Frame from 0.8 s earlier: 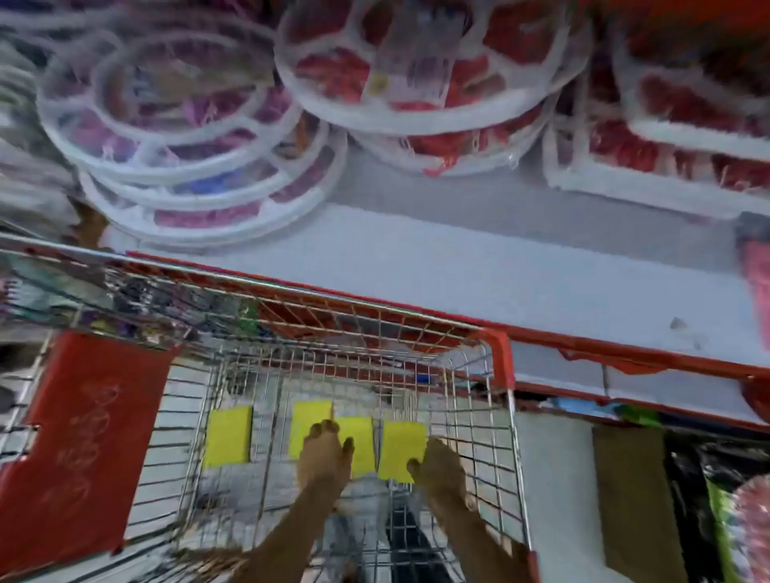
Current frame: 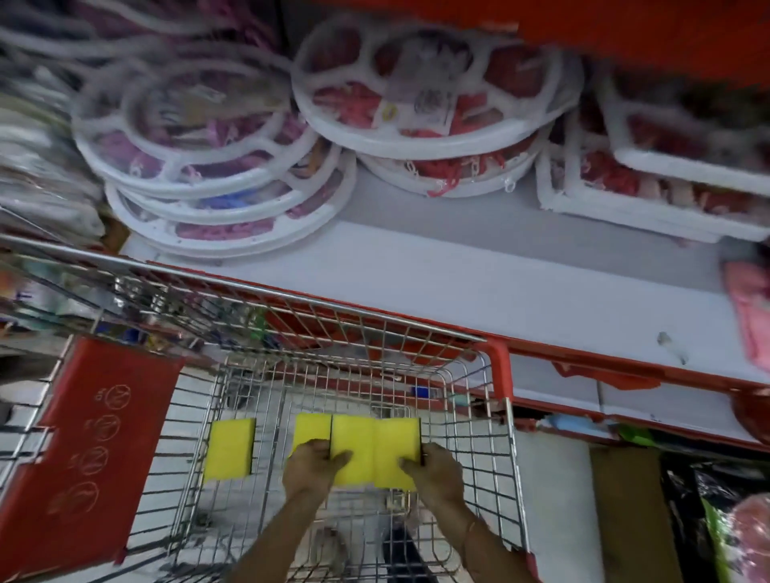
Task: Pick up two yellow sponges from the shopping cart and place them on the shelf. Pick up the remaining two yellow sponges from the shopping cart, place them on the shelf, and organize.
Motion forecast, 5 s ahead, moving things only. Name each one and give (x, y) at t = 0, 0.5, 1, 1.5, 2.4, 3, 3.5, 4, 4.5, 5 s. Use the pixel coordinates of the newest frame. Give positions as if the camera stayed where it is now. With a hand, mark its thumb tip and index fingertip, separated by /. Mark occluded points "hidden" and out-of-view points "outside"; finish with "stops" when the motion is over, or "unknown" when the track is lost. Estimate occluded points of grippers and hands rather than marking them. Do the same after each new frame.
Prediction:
yellow sponge: (354, 450) (374, 304) outside outside stops
yellow sponge: (398, 452) (471, 316) outside outside outside outside outside outside outside hidden
yellow sponge: (230, 448) (230, 448) (230, 448) (230, 448) (230, 448) (229, 440) (274, 435) (295, 407) (403, 297) outside
yellow sponge: (312, 433) (312, 433) (312, 433) (312, 433) (312, 433) (312, 433) (312, 442) (340, 421) (506, 343) outside
left hand: (357, 451)/(341, 463) (373, 310)/(352, 305) outside outside (274, 380)/(279, 388) (241, 458)/(219, 463) (277, 445)/(255, 449) (293, 423)/(278, 423) (396, 325)/(380, 275) outside
right hand: (396, 457)/(406, 462) (479, 330)/(483, 331) outside outside (375, 388)/(377, 377) (324, 460)/(338, 449) (317, 452)/(332, 450) (351, 439)/(358, 432) (521, 364)/(521, 345) outside

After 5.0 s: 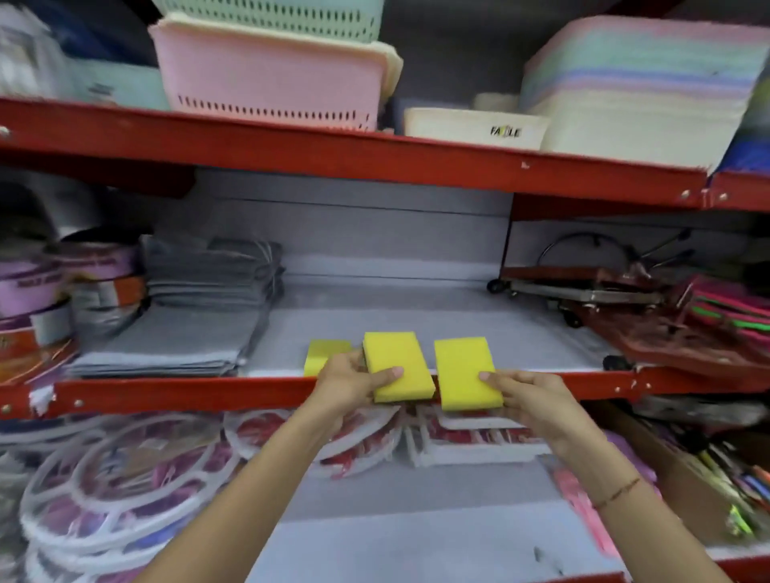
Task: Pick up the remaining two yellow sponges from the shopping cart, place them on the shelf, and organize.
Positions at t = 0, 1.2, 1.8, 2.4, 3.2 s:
yellow sponge: (325, 357) (338, 360) (341, 363) (338, 367) (342, 370)
yellow sponge: (398, 365) (441, 354) (441, 354) (436, 360) (426, 360)
yellow sponge: (467, 373) (499, 358) stops
left hand: (401, 376)/(393, 362) (346, 369)/(339, 350) (348, 372)/(343, 353) (362, 361)/(352, 343) (379, 367)/(366, 349)
right hand: (481, 381)/(481, 379) (368, 363)/(376, 353) (369, 369)/(371, 351) (425, 351)/(424, 341) (428, 359)/(425, 344)

